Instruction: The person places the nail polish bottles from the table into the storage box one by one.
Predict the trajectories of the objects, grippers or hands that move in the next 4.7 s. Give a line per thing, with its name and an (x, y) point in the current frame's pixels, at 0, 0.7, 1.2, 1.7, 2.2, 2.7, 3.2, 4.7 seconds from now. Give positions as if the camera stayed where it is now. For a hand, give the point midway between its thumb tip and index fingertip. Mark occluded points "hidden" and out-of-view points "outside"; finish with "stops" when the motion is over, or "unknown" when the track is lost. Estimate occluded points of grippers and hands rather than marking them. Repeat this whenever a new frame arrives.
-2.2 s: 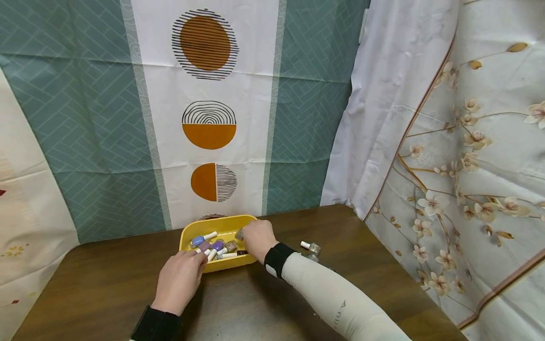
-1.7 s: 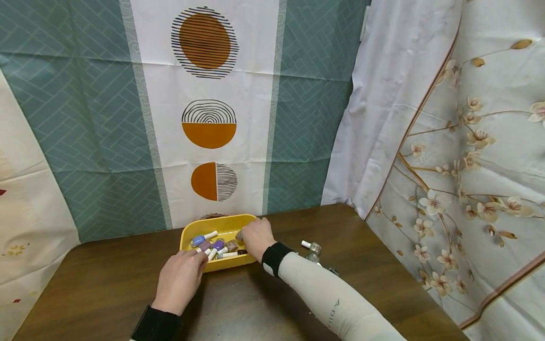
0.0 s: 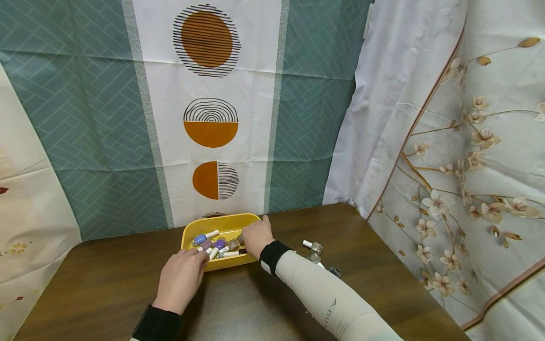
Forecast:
right hand: (247, 241) (248, 241) (245, 234) (249, 234) (262, 240) (282, 249) (297, 254) (319, 272)

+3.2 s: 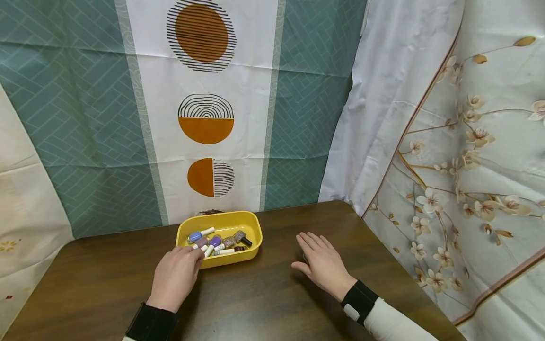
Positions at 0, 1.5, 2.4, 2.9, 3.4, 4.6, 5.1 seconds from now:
glitter nail polish bottle with white cap: (311, 256) (311, 256) (312, 259) (310, 260) (308, 261) (276, 242) (260, 235)
right hand: (293, 252) (314, 269) (317, 270) (317, 269) (315, 267) (285, 249) (267, 242)

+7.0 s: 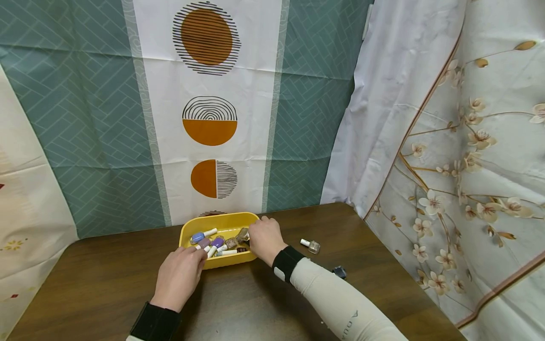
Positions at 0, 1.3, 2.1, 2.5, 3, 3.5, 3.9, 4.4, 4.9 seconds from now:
right hand: (252, 239) (251, 240) (253, 231) (265, 235) (283, 237) (299, 239) (307, 241) (312, 242) (311, 245)

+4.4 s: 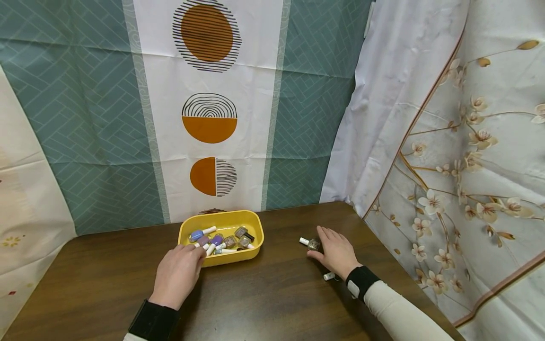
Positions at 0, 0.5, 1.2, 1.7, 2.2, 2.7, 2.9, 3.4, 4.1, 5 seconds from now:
glitter nail polish bottle with white cap: (312, 243) (312, 243) (310, 243) (310, 243) (309, 244) (307, 243) (306, 242) (299, 240) (282, 237) (261, 231)
right hand: (311, 241) (310, 243) (309, 247) (309, 248) (309, 249) (307, 249) (306, 248) (299, 245) (281, 241) (261, 233)

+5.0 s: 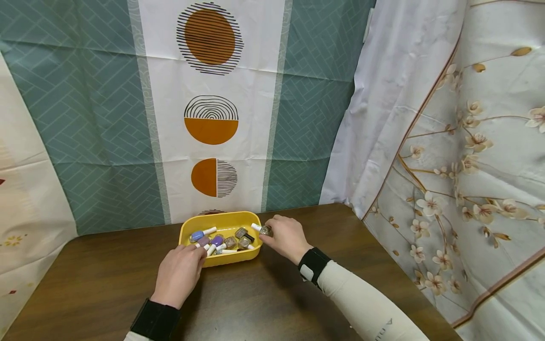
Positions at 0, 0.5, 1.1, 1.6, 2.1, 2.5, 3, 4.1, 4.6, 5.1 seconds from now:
glitter nail polish bottle with white cap: (262, 230) (255, 229) (246, 231) (242, 233) (242, 234) (242, 235) (243, 236) stops
right hand: (261, 234) (253, 233) (246, 236) (244, 239) (243, 239) (245, 241) (244, 241) (243, 241) (241, 234) (246, 230)

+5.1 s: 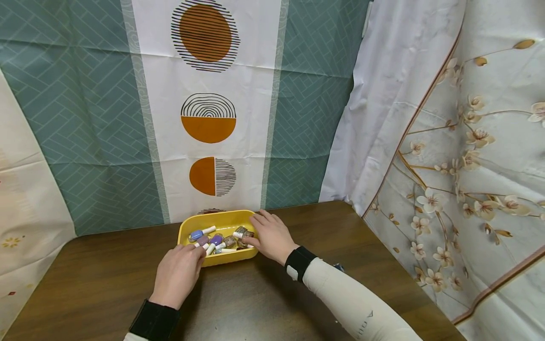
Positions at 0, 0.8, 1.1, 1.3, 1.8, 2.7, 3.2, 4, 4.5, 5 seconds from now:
right hand: (245, 229) (265, 235) (276, 238) (281, 239) (293, 244) (317, 257) (324, 265) (330, 270) (330, 271) (331, 274)

